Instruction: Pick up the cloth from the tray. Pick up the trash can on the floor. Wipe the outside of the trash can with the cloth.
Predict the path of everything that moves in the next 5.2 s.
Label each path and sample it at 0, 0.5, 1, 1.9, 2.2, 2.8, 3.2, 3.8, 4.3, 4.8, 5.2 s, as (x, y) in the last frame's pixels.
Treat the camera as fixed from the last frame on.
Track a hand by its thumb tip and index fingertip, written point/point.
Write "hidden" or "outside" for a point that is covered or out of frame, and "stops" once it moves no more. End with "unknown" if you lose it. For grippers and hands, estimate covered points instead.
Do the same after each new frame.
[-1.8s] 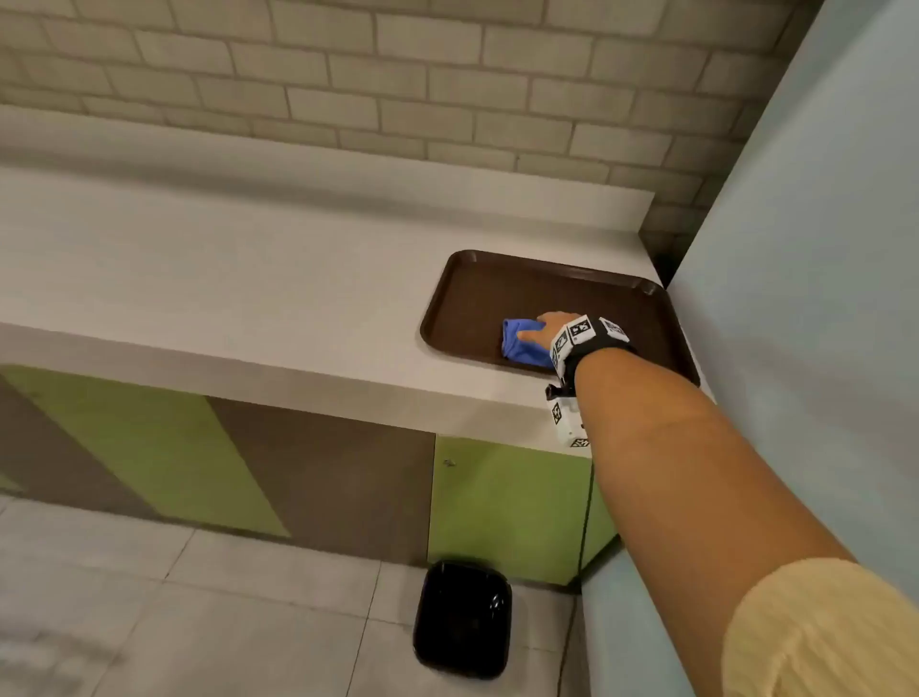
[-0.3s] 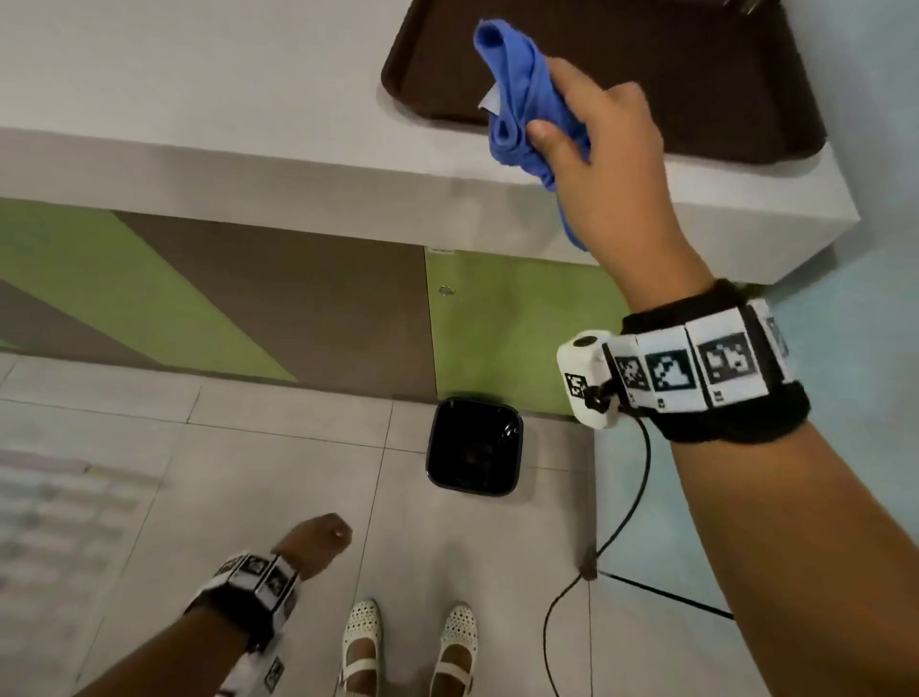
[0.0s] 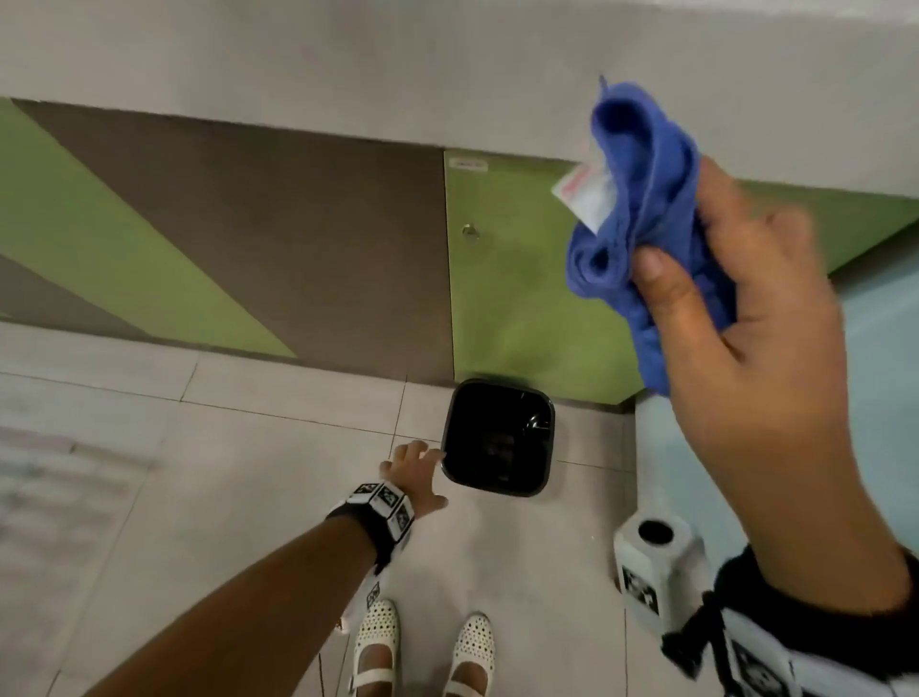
blue cloth: (649, 216) (540, 443) (515, 424) (519, 435) (532, 423) (531, 435) (546, 464) (533, 442) (570, 479) (520, 471) (535, 460)
black plastic trash can: (498, 437) (498, 437) (494, 442) (506, 481) (492, 474) (496, 471) (483, 476) (487, 482) (491, 482) (514, 497) (484, 499)
left hand: (447, 499)/(442, 450) (459, 498)/(466, 463) (467, 476)/(471, 468) (498, 440)/(498, 454) (496, 426)/(486, 454) (482, 430)/(474, 461) (473, 433)/(463, 458) (480, 439)/(473, 462) (488, 472)/(490, 448) (480, 438)/(502, 457) (484, 462)/(489, 487)
right hand: (640, 263)/(655, 166) (542, 450)/(550, 422) (517, 431)/(530, 407) (504, 439)/(527, 418) (522, 420)/(548, 403) (513, 429)/(532, 411) (541, 460)/(559, 445) (526, 437)/(539, 417) (590, 464)/(597, 460) (494, 444)/(500, 421) (519, 430)/(507, 441)

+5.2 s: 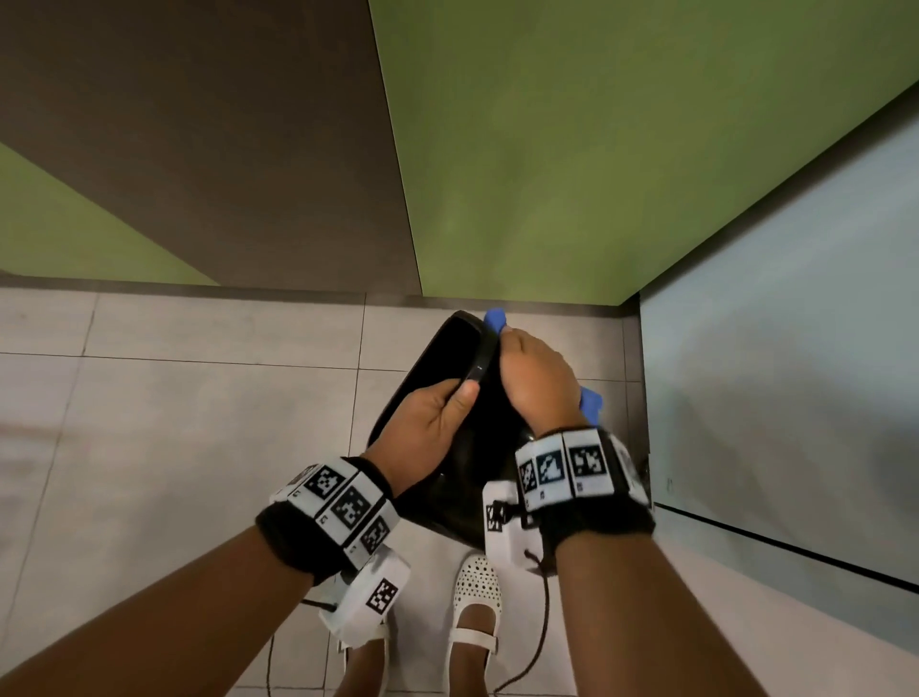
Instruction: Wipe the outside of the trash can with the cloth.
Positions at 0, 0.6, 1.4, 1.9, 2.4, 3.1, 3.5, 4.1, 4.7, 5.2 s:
blue cloth: (538, 371) (509, 367) (556, 416) (519, 396) (573, 404) (503, 348) (468, 367) (522, 388) (550, 400) (545, 409)
black plastic trash can: (477, 431) (463, 435) (456, 406) (453, 415) (479, 401) (507, 395) (505, 405) (467, 400) stops
left hand: (469, 378)/(479, 413) (479, 377)/(491, 392) (435, 334)/(445, 381) (448, 342)/(432, 391) (469, 373)/(473, 357) (464, 353)/(482, 358) (431, 365)/(453, 372) (416, 368)/(435, 379) (431, 380)/(447, 401) (428, 324)/(438, 353)
right hand: (514, 332)/(498, 350) (510, 342)/(497, 373) (564, 390)/(568, 384) (518, 370)/(522, 353) (581, 383)/(606, 376) (482, 352)/(501, 321) (439, 379)/(455, 347) (507, 384)/(530, 365) (552, 379)/(573, 368) (558, 388)/(582, 384)

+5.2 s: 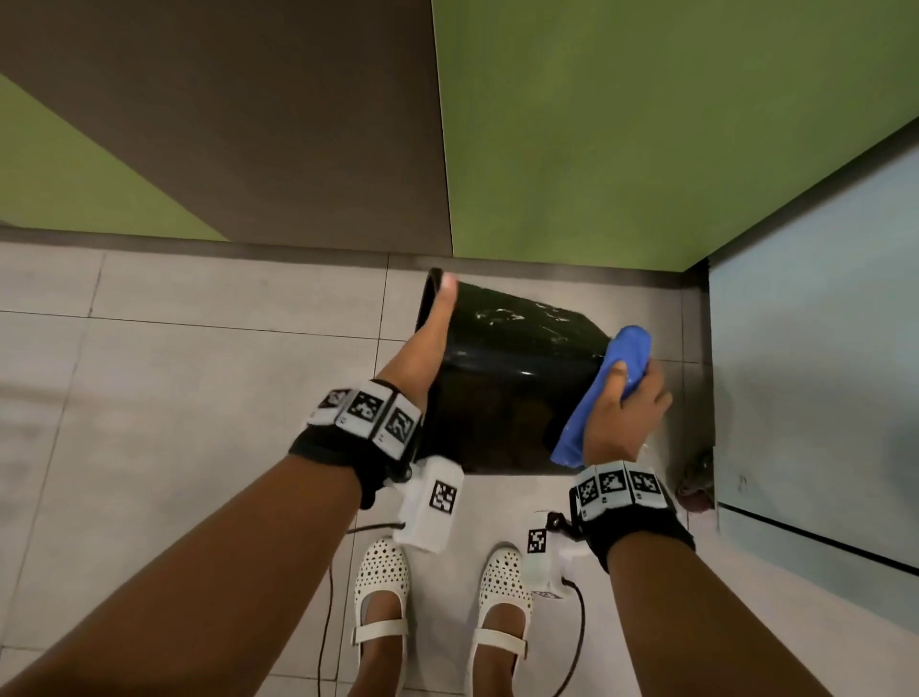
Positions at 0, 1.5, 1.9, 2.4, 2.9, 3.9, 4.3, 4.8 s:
blue cloth: (603, 388) (547, 367) (490, 360) (578, 387) (536, 340) (609, 367) (620, 336) (545, 312)
black plastic trash can: (510, 379) (508, 369) (522, 381) (511, 386) (516, 377) (511, 357) (511, 337) (525, 370)
left hand: (467, 269)/(474, 315) (464, 357)/(477, 370) (454, 362)/(476, 373) (462, 382)/(479, 379) (476, 351)/(480, 378) (481, 384)/(489, 364) (450, 278)/(489, 299) (472, 298)/(485, 339)
right hand: (622, 361)/(649, 359) (541, 358)/(558, 332) (468, 366)/(480, 335) (564, 383)/(591, 366) (522, 329)/(541, 301) (629, 339)/(637, 343) (614, 325)/(642, 314) (540, 277)/(536, 279)

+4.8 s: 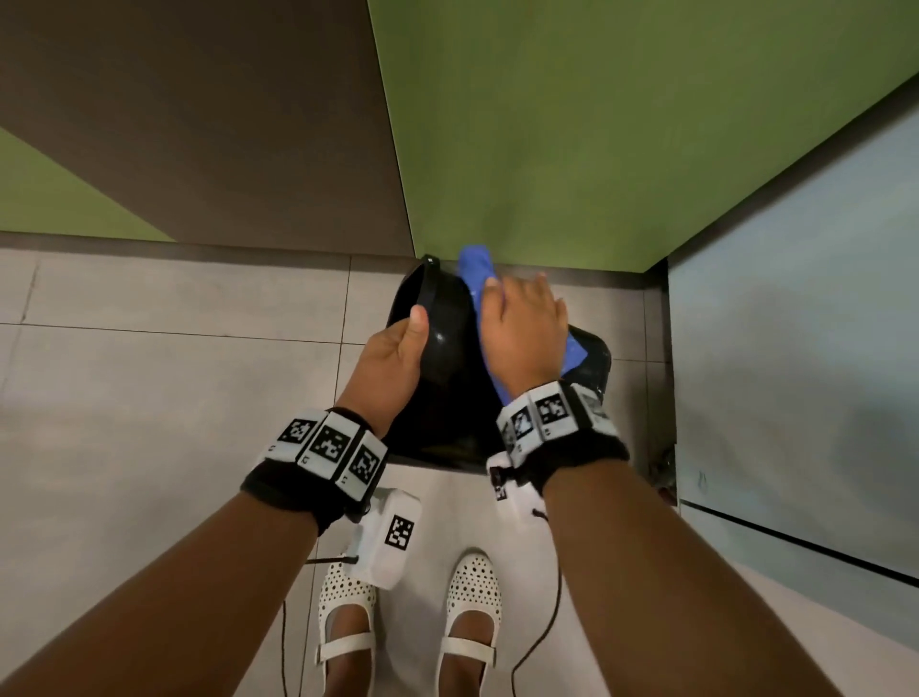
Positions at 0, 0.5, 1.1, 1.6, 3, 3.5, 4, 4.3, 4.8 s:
blue cloth: (503, 313) (529, 364) (548, 376) (564, 403) (455, 356) (571, 385) (553, 369) (463, 344) (548, 363)
black plastic trash can: (481, 374) (429, 389) (449, 392) (466, 377) (451, 382) (452, 363) (457, 344) (480, 358) (455, 381)
left hand: (423, 300)/(442, 342) (341, 321)/(372, 362) (393, 333)/(408, 385) (442, 326)/(457, 330) (437, 409)/(456, 394) (445, 432)/(464, 404) (398, 309)/(429, 334) (410, 323)/(448, 330) (408, 350)/(446, 362)
right hand: (496, 278)/(494, 280) (511, 365)/(536, 347) (549, 355)/(572, 346) (592, 387)/(589, 383) (449, 331)/(459, 311) (581, 355)/(580, 385) (559, 360)/(580, 353) (449, 357)/(473, 317) (557, 344)/(578, 331)

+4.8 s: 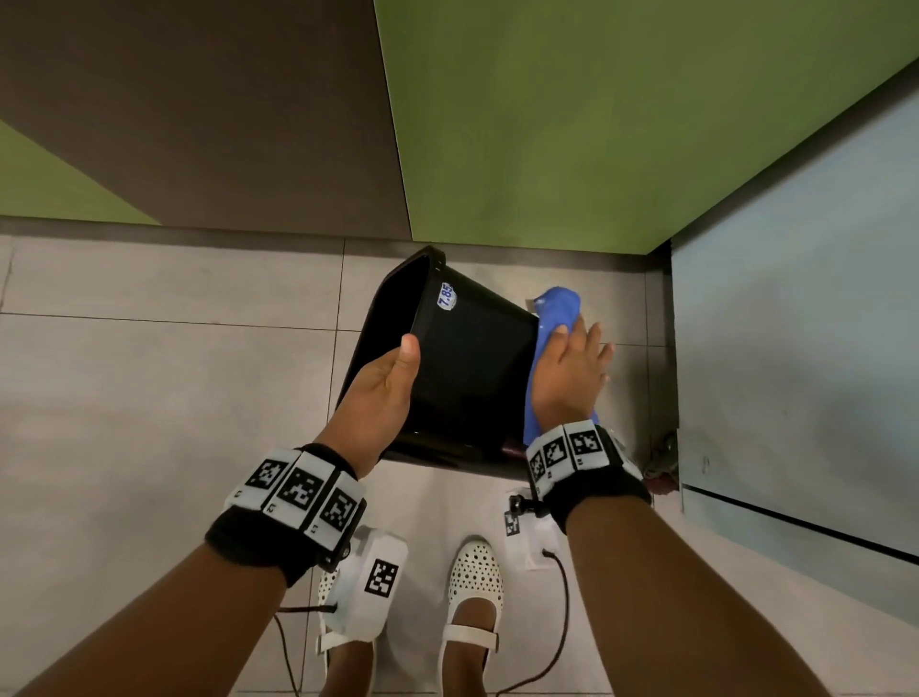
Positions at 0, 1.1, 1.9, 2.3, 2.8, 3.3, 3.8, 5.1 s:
blue cloth: (553, 348) (583, 382) (482, 329) (477, 330) (448, 355) (541, 392) (482, 382) (512, 334)
black plastic trash can: (459, 366) (467, 351) (489, 401) (480, 399) (496, 419) (436, 407) (438, 420) (507, 371)
left hand: (410, 334)/(450, 347) (407, 340)/(444, 345) (414, 320)/(450, 345) (408, 321)/(449, 340) (414, 337)/(429, 395) (363, 336)/(365, 391) (399, 361)/(402, 383) (400, 373)/(398, 375)
right hand: (563, 328)/(583, 315) (609, 349)/(593, 353) (461, 317)/(473, 290) (484, 283)/(466, 321) (440, 306)/(448, 307) (538, 350)/(540, 376) (469, 341)/(475, 361) (537, 295)/(544, 291)

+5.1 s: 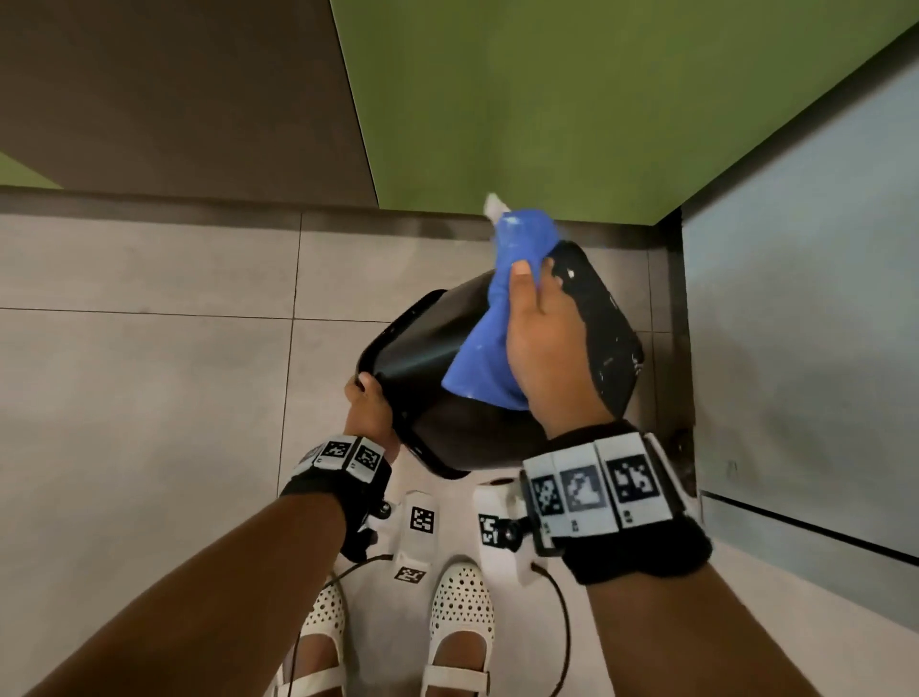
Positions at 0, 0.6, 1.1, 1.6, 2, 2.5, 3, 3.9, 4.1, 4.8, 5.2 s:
blue cloth: (503, 313) (487, 340) (463, 348) (463, 350) (503, 369) (531, 337) (528, 318) (527, 305) (506, 300) (534, 362) (497, 293)
black plastic trash can: (495, 362) (469, 363) (475, 372) (488, 362) (493, 367) (498, 357) (498, 353) (474, 346) (466, 352) (464, 353) (460, 360)
left hand: (364, 367)/(364, 370) (374, 368)/(396, 386) (383, 355)/(408, 373) (392, 338)/(411, 333) (414, 347)/(403, 318) (429, 362)/(422, 321) (424, 363)/(421, 327) (463, 301)/(418, 255) (452, 295)/(422, 264) (434, 293)/(418, 280) (430, 294)/(414, 279)
right hand: (535, 258)/(542, 257) (559, 312)/(540, 309) (507, 292)/(516, 271) (443, 386)/(433, 317) (434, 373)/(479, 272) (487, 300)/(511, 262) (482, 277)/(505, 240) (513, 280)/(503, 240) (474, 289)/(461, 238) (532, 330)/(552, 341) (457, 288)/(475, 242)

